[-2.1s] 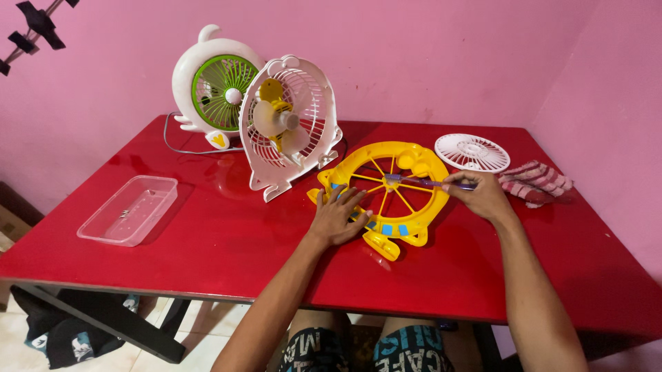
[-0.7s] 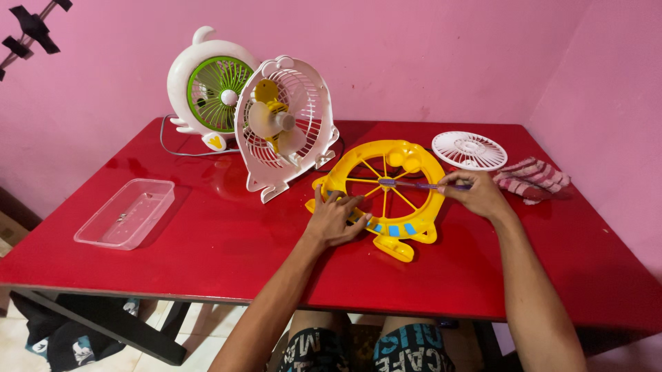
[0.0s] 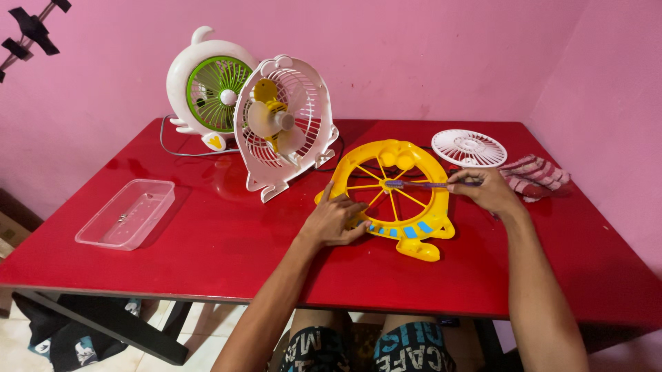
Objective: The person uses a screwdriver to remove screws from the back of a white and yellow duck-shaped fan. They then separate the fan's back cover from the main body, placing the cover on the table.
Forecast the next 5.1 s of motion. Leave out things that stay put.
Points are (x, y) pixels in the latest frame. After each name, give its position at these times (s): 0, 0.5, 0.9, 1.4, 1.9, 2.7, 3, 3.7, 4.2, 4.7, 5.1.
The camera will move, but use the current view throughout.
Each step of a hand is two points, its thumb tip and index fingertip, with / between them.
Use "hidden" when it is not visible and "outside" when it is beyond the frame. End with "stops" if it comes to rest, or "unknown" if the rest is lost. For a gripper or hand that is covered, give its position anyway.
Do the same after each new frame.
purple toothbrush: (429, 185) (431, 203) (425, 184) (426, 191) (421, 197) (425, 189) (426, 191) (422, 196) (428, 186) (426, 192) (415, 205)
left hand: (368, 226)/(365, 206) (350, 211)/(342, 183) (350, 209)/(344, 186) (351, 211)/(347, 185) stops
right hand: (451, 191)/(451, 184) (452, 205)/(449, 200) (440, 190)/(440, 184) (443, 194)/(442, 189) (439, 200)/(436, 195) (444, 194)/(444, 189) (443, 195)/(442, 189) (439, 200)/(436, 195) (447, 191)/(446, 186) (444, 195)/(443, 189) (437, 205)/(433, 201)

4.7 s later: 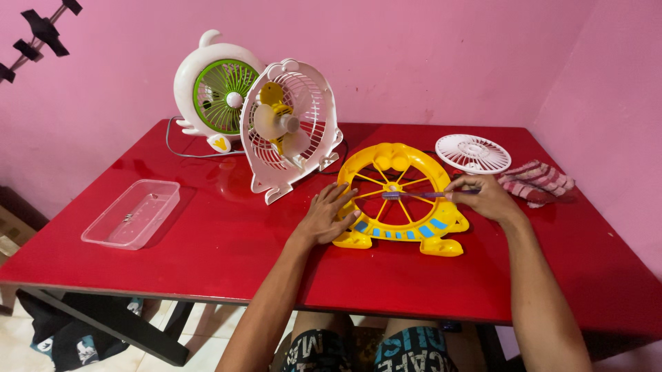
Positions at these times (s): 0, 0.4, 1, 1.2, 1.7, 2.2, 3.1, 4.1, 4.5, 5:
purple toothbrush: (430, 194) (419, 207) (430, 185) (428, 189) (401, 195) (431, 183) (423, 186) (398, 195) (432, 185) (430, 187)
left hand: (359, 214)/(355, 188) (358, 213)/(355, 189) (353, 207)/(344, 181) (351, 204)/(343, 181) (353, 210)/(344, 184) stops
right hand: (448, 197)/(447, 191) (441, 207)/(437, 203) (446, 189)/(446, 186) (444, 194)/(445, 190) (418, 202)/(418, 196) (446, 187)/(445, 184) (436, 190)/(438, 185) (415, 202)/(416, 196) (449, 189)/(449, 185) (446, 190)/(447, 187)

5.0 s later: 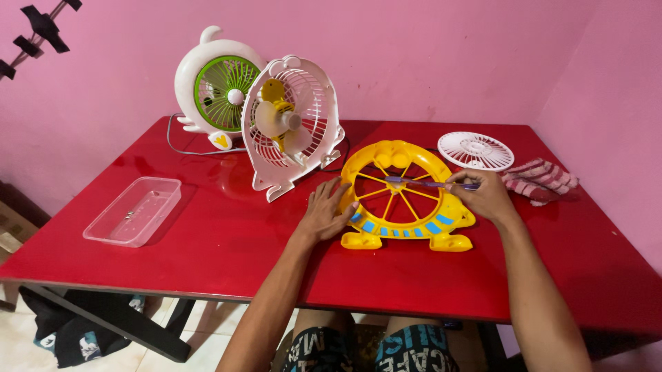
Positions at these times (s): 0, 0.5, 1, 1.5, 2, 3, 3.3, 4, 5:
purple toothbrush: (431, 184) (402, 190) (409, 181) (435, 181) (432, 182) (435, 180) (434, 181) (438, 179) (434, 186)
left hand: (357, 206)/(348, 183) (358, 209)/(349, 183) (359, 210)/(350, 184) (358, 211)/(349, 182) (358, 210)/(348, 183) (359, 210)/(349, 183) (359, 210)/(349, 184) (358, 210)/(350, 184) (343, 215)/(346, 184)
right hand: (448, 187)/(448, 184) (416, 196)/(417, 189) (424, 188)/(426, 182) (452, 185)/(452, 181) (448, 185)/(447, 183) (454, 183)/(453, 180) (453, 183)/(449, 179) (456, 181)/(456, 179) (454, 186)/(452, 182)

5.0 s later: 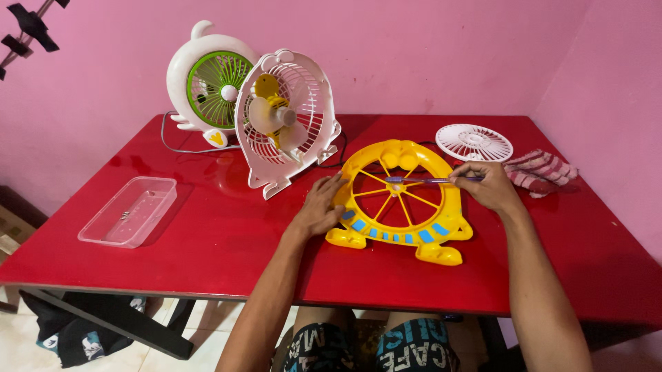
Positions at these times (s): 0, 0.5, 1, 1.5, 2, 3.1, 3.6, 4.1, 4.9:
yellow fan cover with blue stripes: (396, 186) (400, 203) (400, 204) (400, 203) (399, 203) (400, 203) (399, 203) (398, 201) (404, 203)
purple toothbrush: (433, 181) (432, 180) (439, 188) (438, 175) (436, 173) (440, 192) (437, 176) (437, 165) (439, 147)
left hand: (341, 211)/(345, 180) (336, 210)/(348, 182) (351, 204)/(348, 182) (351, 204)/(347, 182) (350, 204)/(346, 181) (350, 205)/(346, 181) (350, 204)/(347, 180) (353, 205)/(349, 180) (359, 212)/(353, 182)
right hand: (454, 181)/(451, 176) (450, 180)/(447, 177) (462, 188)/(459, 185) (456, 178)/(454, 176) (453, 178)/(452, 175) (462, 189)/(460, 186) (456, 186)/(456, 179) (453, 173)/(456, 167) (458, 141)/(473, 128)

